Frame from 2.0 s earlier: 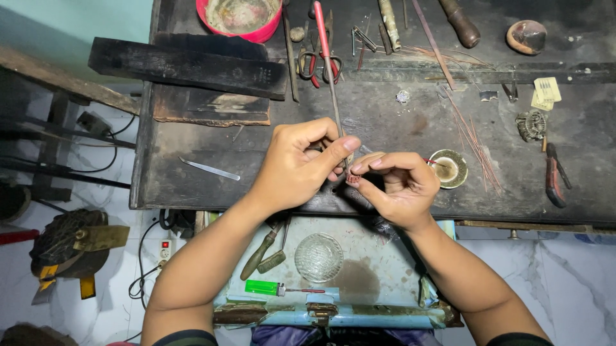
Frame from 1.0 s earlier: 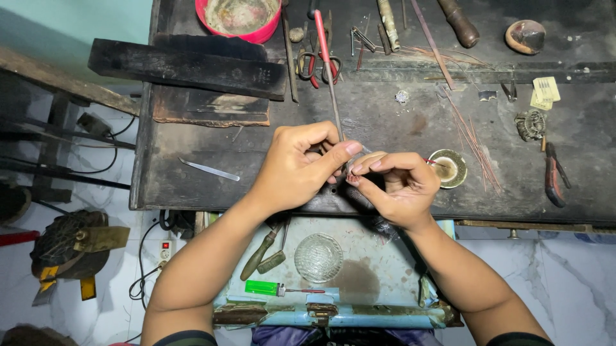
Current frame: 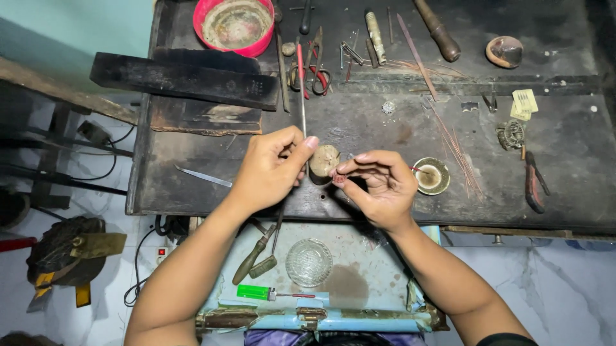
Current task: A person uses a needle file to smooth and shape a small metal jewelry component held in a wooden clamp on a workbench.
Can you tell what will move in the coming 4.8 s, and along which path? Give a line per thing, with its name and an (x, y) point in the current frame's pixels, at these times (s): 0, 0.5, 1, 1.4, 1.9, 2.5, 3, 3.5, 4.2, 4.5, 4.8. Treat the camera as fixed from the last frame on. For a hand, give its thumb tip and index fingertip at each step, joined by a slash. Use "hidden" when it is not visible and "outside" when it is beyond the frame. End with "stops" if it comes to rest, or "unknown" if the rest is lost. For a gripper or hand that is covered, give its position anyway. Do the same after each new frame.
red-handled needle file: (302, 99) (305, 106) (322, 87) (334, 73) stops
flat steel file: (279, 223) (279, 223) (279, 223) (279, 223) (279, 223) (291, 222) (299, 205) (306, 199) (303, 185) (313, 166) (313, 193)
small copper jewelry piece: (339, 178) (348, 167) (354, 157) (355, 154) (354, 158) (328, 180) (322, 178) (324, 175) (326, 171) stops
left hand: (313, 140)/(308, 162) (301, 147)/(284, 160) (317, 74)/(309, 80) (338, 77)/(327, 81) (318, 110)/(304, 117) (297, 250)/(295, 223) (308, 232)/(310, 208) (311, 223)/(313, 202) (302, 218)/(304, 196) (313, 193)/(318, 175) (316, 229)/(315, 204)
right hand: (339, 181)/(360, 158) (343, 174)/(358, 161) (356, 164)/(359, 150) (360, 162)/(361, 148) (358, 165)/(359, 151) (330, 185)/(334, 182) (324, 184)/(325, 180) (326, 181)/(325, 178) (328, 175)/(327, 174) stops

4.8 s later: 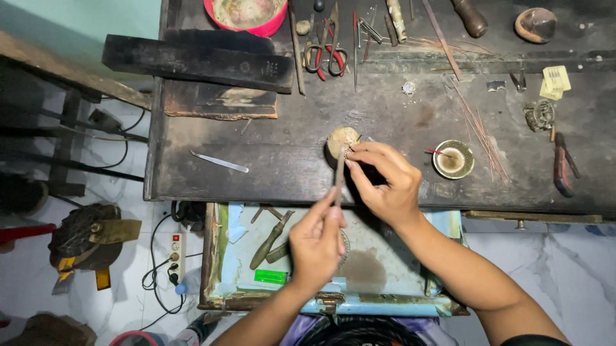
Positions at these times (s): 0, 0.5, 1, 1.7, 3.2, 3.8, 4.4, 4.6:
flat steel file: (340, 177) (344, 164) (346, 144) (321, 141) (328, 141) (342, 153) (342, 172) (348, 147)
left hand: (337, 214)/(334, 189) (345, 198)/(346, 179) (336, 175)/(341, 159) (310, 174)/(314, 154) (312, 172)/(318, 153) (332, 181)/(337, 163) (333, 203)/(341, 189) (332, 165)/(340, 152)

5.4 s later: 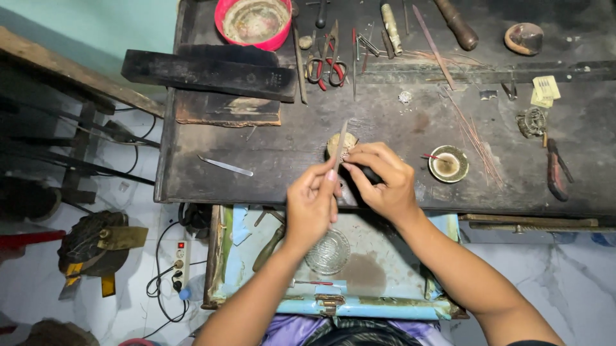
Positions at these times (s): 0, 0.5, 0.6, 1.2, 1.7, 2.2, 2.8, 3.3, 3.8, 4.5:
flat steel file: (340, 147) (341, 143) (338, 174) (337, 157) (343, 141) (347, 142) (342, 144) (342, 142) (344, 142) (321, 146)
left hand: (331, 173)/(337, 159) (333, 169)/(340, 156) (334, 202)/(343, 193) (340, 183)/(346, 174) (334, 164)/(339, 151) (333, 161)/(341, 152) (334, 169)/(339, 156) (331, 165)/(337, 152) (332, 162)/(341, 151) (314, 174)/(319, 157)

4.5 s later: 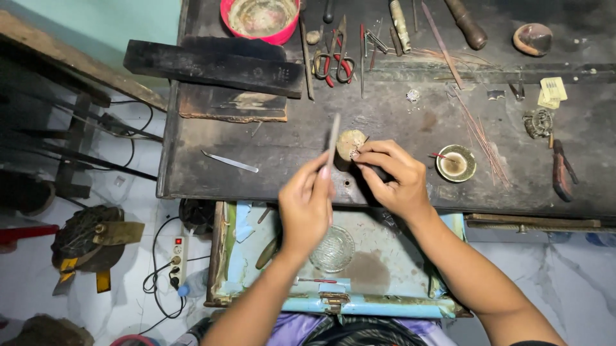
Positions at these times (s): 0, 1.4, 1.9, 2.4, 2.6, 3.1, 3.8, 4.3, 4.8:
flat steel file: (332, 143) (357, 141) (345, 183) (349, 169) (355, 136) (355, 138) (330, 162) (350, 141) (349, 134)
left hand: (325, 171)/(330, 155) (340, 158)/(350, 150) (341, 213)/(344, 195) (348, 200)/(349, 185) (345, 157)/(351, 144) (344, 161)/(351, 148) (322, 195)/(327, 175) (341, 164)/(347, 153) (336, 156)/(343, 145)

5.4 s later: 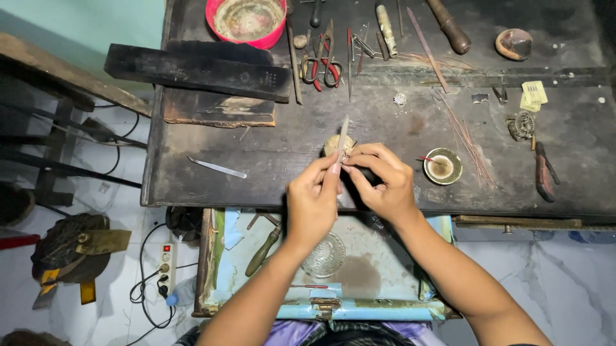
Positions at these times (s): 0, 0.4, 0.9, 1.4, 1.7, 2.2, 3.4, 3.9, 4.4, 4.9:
flat steel file: (342, 141) (346, 143) (349, 145) (338, 184) (341, 155) (340, 140) (343, 143) (341, 149) (344, 147) (331, 188)
left hand: (333, 166)/(339, 153) (335, 161)/(342, 152) (334, 161)/(343, 153) (334, 214)/(337, 196) (333, 178)/(339, 164) (326, 163)/(334, 152) (330, 163)/(336, 152) (334, 174)/(340, 161) (331, 166)/(340, 159) (324, 216)/(329, 200)

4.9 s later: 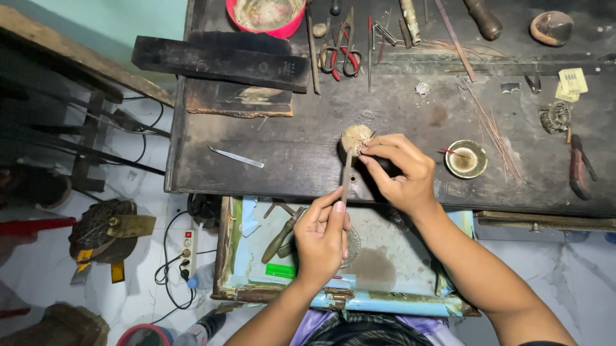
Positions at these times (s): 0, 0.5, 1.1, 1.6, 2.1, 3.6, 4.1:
flat steel file: (346, 178) (356, 142) (341, 151) (362, 138) (355, 149) (363, 133) (354, 148)
left hand: (339, 205)/(345, 190) (348, 170)/(354, 156) (331, 178)/(339, 164) (348, 155)/(356, 147) (346, 174)/(353, 160) (348, 151)/(358, 146) (347, 175)/(355, 164)

